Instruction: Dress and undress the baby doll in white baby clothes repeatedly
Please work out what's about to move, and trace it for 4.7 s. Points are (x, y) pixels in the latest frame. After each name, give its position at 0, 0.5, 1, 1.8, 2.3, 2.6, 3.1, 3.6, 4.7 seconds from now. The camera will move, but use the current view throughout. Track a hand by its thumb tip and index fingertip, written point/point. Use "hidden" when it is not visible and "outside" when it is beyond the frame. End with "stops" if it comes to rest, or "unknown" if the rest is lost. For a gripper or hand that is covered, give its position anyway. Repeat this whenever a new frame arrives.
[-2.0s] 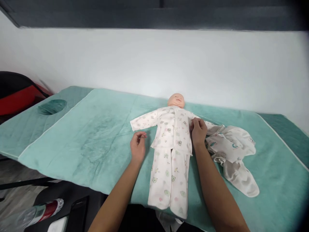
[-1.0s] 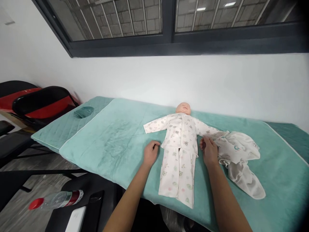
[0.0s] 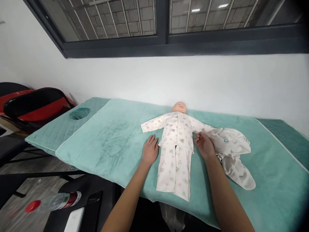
left hand: (158, 144)/(159, 139) (157, 145)/(159, 141) (157, 127)/(158, 126) (175, 116)/(179, 111) (176, 117)/(183, 114) (176, 118)/(180, 117) (170, 128)/(173, 127) (177, 120)/(180, 120) (177, 121)/(179, 117)
right hand: (200, 132)/(200, 135) (202, 132)/(201, 137) (197, 127)/(197, 137) (180, 114)/(181, 117) (186, 114)/(185, 115) (190, 117)/(190, 118) (177, 126)/(183, 129) (180, 123)/(185, 129) (182, 119)/(182, 121)

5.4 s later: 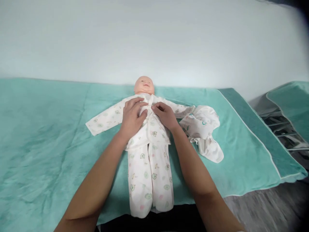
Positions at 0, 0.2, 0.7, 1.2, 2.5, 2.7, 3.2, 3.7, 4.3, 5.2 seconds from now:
pastel-print baby shirt: (149, 125) (149, 125) (148, 126) (144, 125) (146, 126) (146, 127) (146, 126) (112, 120) (123, 137) (120, 134)
left hand: (147, 110)/(149, 105) (146, 110)/(149, 107) (144, 110)/(149, 106) (140, 120)/(148, 120) (145, 121)/(150, 119) (144, 121)/(150, 119) (143, 123)/(150, 123) (86, 112)/(85, 110) (125, 110)/(124, 101) (106, 111)/(112, 111)
right hand: (153, 106)/(155, 111) (151, 108)/(154, 112) (155, 105)/(158, 110) (149, 126)/(154, 128) (153, 119)/(151, 124) (151, 120)/(151, 125) (156, 114)/(158, 118) (192, 121)/(196, 117) (154, 103)/(158, 102) (116, 117)/(113, 112)

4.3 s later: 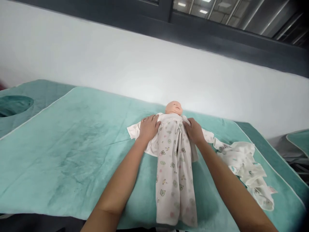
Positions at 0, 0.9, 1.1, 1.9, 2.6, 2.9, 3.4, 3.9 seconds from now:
baby doll: (173, 140) (173, 140) (173, 140) (176, 142) (175, 139) (172, 137) (166, 137) (162, 134)
pastel-print baby shirt: (153, 144) (150, 141) (149, 140) (150, 138) (193, 137) (194, 136) (193, 135) (190, 135)
left hand: (160, 122)/(160, 115) (145, 120)/(147, 120) (145, 120)/(147, 119) (140, 122)/(145, 112) (156, 126)/(159, 117) (194, 128)/(194, 124) (190, 131)/(191, 125) (189, 120)/(189, 119)
right hand: (184, 121)/(185, 121) (151, 126)/(148, 122) (151, 126)/(148, 122) (153, 121)/(154, 117) (205, 131)/(203, 132) (208, 130)/(207, 131) (211, 130)/(209, 130) (212, 131)/(209, 131)

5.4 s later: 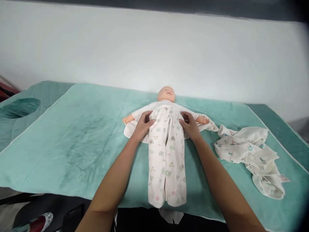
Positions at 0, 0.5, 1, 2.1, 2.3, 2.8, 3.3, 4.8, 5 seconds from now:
baby doll: (166, 124) (166, 124) (166, 124) (166, 124) (166, 124) (166, 124) (166, 124) (164, 118) (129, 109)
pastel-print baby pants: (167, 155) (166, 160) (167, 164) (167, 182) (167, 188) (168, 201) outside (133, 171) (133, 171)
left hand: (155, 120)/(153, 112) (157, 124)/(152, 121) (156, 139)/(153, 132) (162, 193)/(155, 185) (157, 192)/(150, 187) (152, 218)/(158, 202) outside (154, 131)/(163, 133) (116, 116)/(128, 121)
right hand: (180, 120)/(181, 113) (180, 121)/(187, 125) (181, 140)/(185, 134) (178, 190)/(185, 185) (182, 193)/(187, 189) (180, 219)/(185, 221) outside (164, 97)/(163, 99) unknown

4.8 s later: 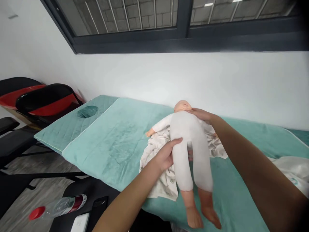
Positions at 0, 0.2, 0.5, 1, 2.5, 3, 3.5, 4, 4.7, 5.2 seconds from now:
baby doll: (187, 131) (159, 119) (136, 118) stops
pastel-print baby shirt: (215, 145) (215, 145) (215, 145) (215, 145) hidden (101, 218) stops
pastel-print baby pants: (159, 174) (159, 174) (159, 174) (159, 174) hidden outside hidden hidden hidden hidden
teal-print baby pants: (292, 171) (292, 171) (292, 171) (292, 171) (292, 171) (292, 171) (292, 171) (292, 171) (233, 150) (206, 166)
left hand: (179, 140)/(187, 143) (151, 124)/(158, 129) (126, 122)/(133, 127) (138, 146)/(142, 137) unknown

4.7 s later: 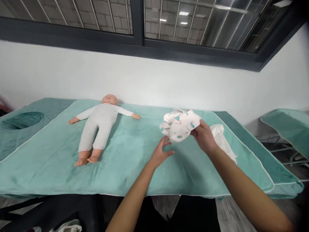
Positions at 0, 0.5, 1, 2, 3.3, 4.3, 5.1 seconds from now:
teal-print baby pants: (180, 125) (168, 142) (208, 129) (222, 142) stops
white teal-print baby shirt: (222, 140) (222, 140) (222, 140) hidden (159, 158) (180, 142) (165, 159)
left hand: (173, 151)/(168, 136) (161, 140)/(158, 135) (166, 143)/(167, 138) (163, 141)/(166, 139) (152, 144)/(151, 147) unknown
right hand: (190, 124)/(187, 121) (180, 145)/(181, 134) (203, 133)/(212, 125) unknown

